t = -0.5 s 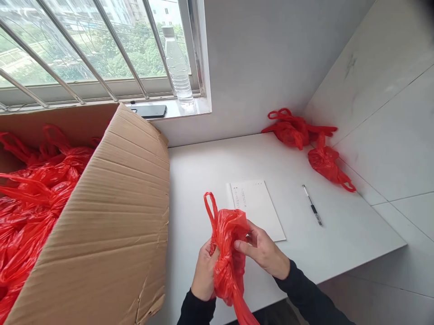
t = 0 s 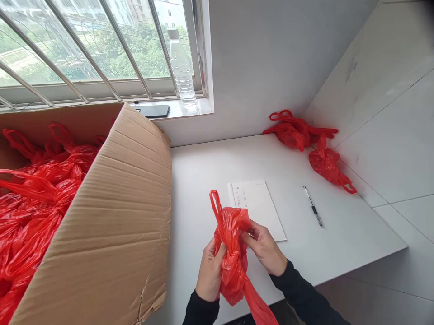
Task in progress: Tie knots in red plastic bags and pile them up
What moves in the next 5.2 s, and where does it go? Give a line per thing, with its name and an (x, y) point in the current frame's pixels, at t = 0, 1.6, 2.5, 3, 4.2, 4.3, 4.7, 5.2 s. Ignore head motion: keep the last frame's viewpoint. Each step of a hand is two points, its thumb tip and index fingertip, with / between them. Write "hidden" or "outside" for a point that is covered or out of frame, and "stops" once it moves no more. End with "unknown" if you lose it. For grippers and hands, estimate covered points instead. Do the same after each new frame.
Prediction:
knotted red plastic bag: (233, 249) (222, 234) (216, 234) (221, 233) stops
left hand: (228, 239)/(233, 241) (226, 242)/(220, 230) (219, 237)/(215, 229) (228, 245)/(223, 230) (223, 242)/(218, 228) (219, 238)/(217, 226) (228, 244)/(224, 228) (225, 237)/(223, 229)
right hand: (239, 232)/(232, 224) (240, 232)/(233, 231) (232, 252)/(229, 240) (235, 247)/(233, 240) (238, 242)/(232, 236) (236, 246)/(233, 241) (237, 239)/(236, 238) (238, 237)/(234, 235)

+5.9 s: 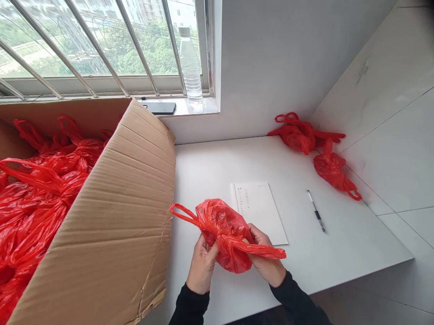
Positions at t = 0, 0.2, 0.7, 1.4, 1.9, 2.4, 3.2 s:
left hand: (227, 240)/(221, 226) (232, 246)/(225, 228) (218, 237)/(215, 223) (225, 236)/(217, 225) (232, 244)/(220, 223) (218, 239)/(210, 218) (214, 220)/(215, 209)
right hand: (238, 242)/(239, 239) (240, 236)/(242, 239) (236, 243)/(231, 239) (239, 240)/(232, 242) (237, 248)/(233, 248) (235, 252)/(232, 249) (246, 250)/(241, 235)

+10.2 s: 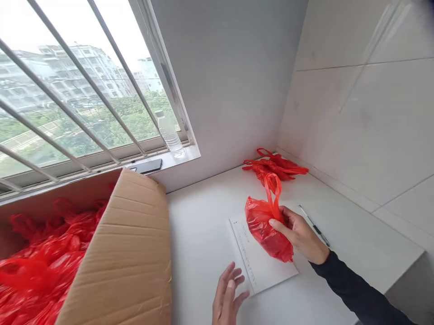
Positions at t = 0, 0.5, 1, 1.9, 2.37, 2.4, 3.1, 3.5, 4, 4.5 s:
knotted red plastic bag: (269, 227) (230, 305) (234, 302) (237, 310) (233, 307) (233, 307) (230, 303) (232, 298) (233, 298) (229, 300)
left hand: (228, 278)/(233, 269) (215, 290)/(222, 277) (226, 294)/(227, 274) (228, 296)/(230, 278) (223, 292)/(228, 287) (222, 292)/(228, 288) (226, 289)/(228, 285) (227, 294)/(228, 278) (232, 298)/(229, 280) (228, 292)/(228, 287)
right hand: (270, 221)/(267, 219) (234, 278)/(230, 255) (233, 281)/(228, 262) (229, 284)/(229, 280) (234, 284)/(230, 278) (234, 282)/(230, 277) (235, 281)/(233, 273) (236, 272)/(238, 279) (236, 274)/(237, 278) (235, 280)/(236, 281)

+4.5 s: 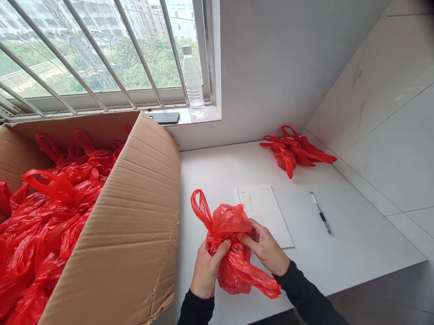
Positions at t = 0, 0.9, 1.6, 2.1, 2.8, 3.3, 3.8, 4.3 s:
knotted red plastic bag: (231, 246) (234, 240) (225, 255) (226, 260) (228, 247) (231, 249) stops
left hand: (231, 240)/(230, 237) (230, 245)/(228, 227) (223, 262)/(219, 244) (219, 264)/(217, 244) (226, 260)/(219, 229) (229, 261)/(223, 230) stops
right hand: (240, 233)/(240, 234) (247, 229)/(240, 225) unknown

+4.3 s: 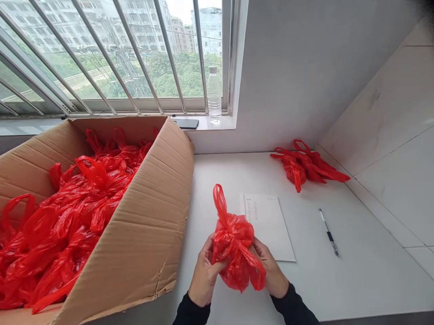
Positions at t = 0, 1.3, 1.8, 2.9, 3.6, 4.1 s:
knotted red plastic bag: (233, 248) (232, 246) (237, 258) (235, 252) (230, 243) (230, 239)
left hand: (231, 256)/(227, 231) (228, 252)/(229, 237) (229, 243)/(234, 240) (227, 246)/(231, 238) (227, 245)/(227, 234) (228, 246)/(227, 230)
right hand: (247, 244)/(236, 239) (253, 236)/(241, 226) (246, 238)/(242, 234) (253, 237)/(244, 225) (246, 243)/(238, 230) (246, 241)/(238, 237)

